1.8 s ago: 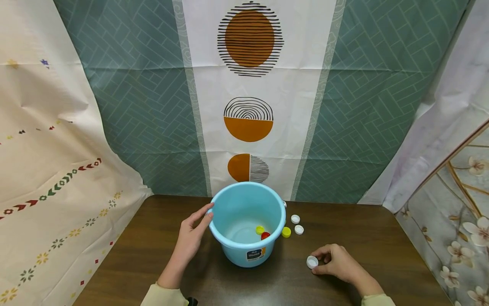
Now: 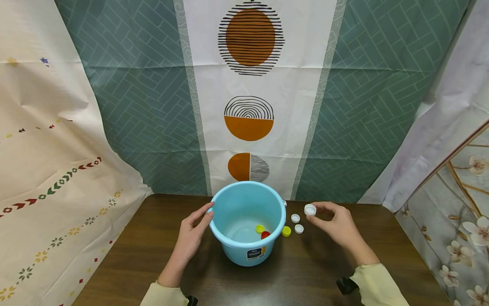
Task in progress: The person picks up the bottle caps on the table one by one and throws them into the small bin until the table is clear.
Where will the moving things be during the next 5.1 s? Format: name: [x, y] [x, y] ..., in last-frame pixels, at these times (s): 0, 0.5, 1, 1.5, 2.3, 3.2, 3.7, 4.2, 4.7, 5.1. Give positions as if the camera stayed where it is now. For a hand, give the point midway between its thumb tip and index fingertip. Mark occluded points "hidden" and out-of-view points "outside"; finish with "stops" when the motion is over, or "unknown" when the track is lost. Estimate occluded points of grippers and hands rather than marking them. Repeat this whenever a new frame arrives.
white bottle cap: [310, 210] [298, 199] [283, 192] [264, 189] [247, 190] [245, 192] [262, 226] stops
right hand: [307, 212] [295, 202] [280, 194] [261, 191] [244, 191] [242, 193] [242, 192] [242, 193] [246, 191] [264, 183]

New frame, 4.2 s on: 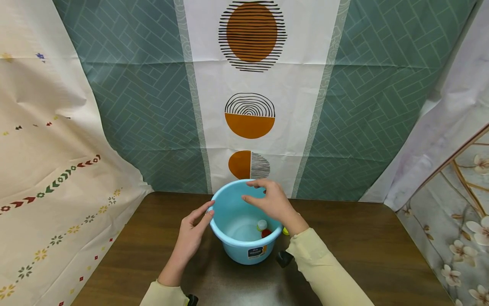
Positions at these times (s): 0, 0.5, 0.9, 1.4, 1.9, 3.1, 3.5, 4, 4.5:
right hand: [242, 192] [246, 190] [265, 182] [296, 189] [307, 201] [300, 221] [296, 225] [297, 227] [300, 228]

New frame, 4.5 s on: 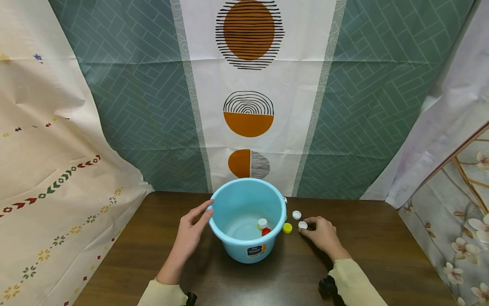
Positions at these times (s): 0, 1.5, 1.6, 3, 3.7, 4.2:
white bottle cap: [303, 225] [311, 203] [310, 200] [277, 181] [254, 186] [241, 191]
right hand: [300, 227] [307, 203] [307, 201] [274, 181] [248, 186] [237, 191]

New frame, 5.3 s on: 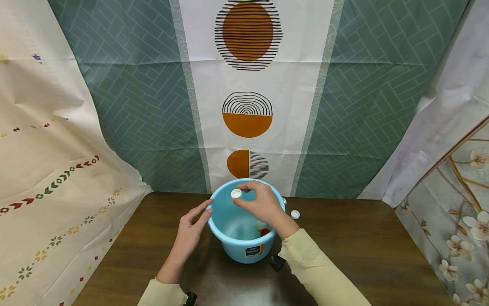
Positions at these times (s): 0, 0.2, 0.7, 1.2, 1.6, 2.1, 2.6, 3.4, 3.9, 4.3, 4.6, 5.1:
white bottle cap: [236, 194] [233, 230] stops
white bottle cap: [295, 214] [295, 214] [295, 214] [295, 214] [295, 214] [295, 214] [295, 214] [295, 212] [294, 214] [296, 214] [300, 212] [305, 204]
right hand: [231, 195] [231, 194] [233, 193] [261, 178] [288, 180] [300, 192] [295, 204] [292, 214] [292, 217] [294, 217] [298, 216] [302, 206]

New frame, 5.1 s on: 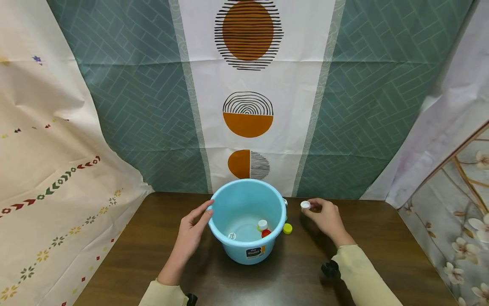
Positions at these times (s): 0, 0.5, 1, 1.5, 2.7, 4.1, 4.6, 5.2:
white bottle cap: [306, 205] [301, 196] [294, 187] [277, 182] [230, 196] [259, 234] stops
right hand: [303, 206] [298, 197] [292, 189] [276, 184] [227, 198] [230, 195] [267, 182] [294, 196]

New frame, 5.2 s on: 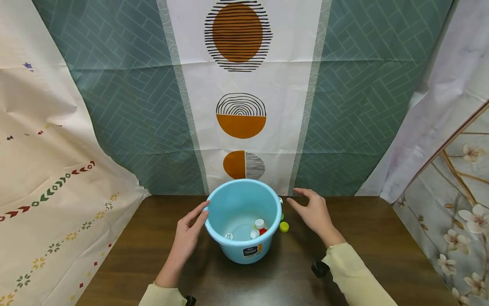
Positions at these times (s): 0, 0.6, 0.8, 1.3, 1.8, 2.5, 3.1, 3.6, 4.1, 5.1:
yellow bottle cap: [284, 227] [284, 227] [284, 225] [285, 224] [288, 224] [297, 213] [302, 196] [296, 185] [287, 180] [252, 183]
right hand: [288, 195] [281, 217] [281, 221] [281, 225] [284, 225] [293, 215] [299, 197] [293, 186] [283, 181] [247, 185]

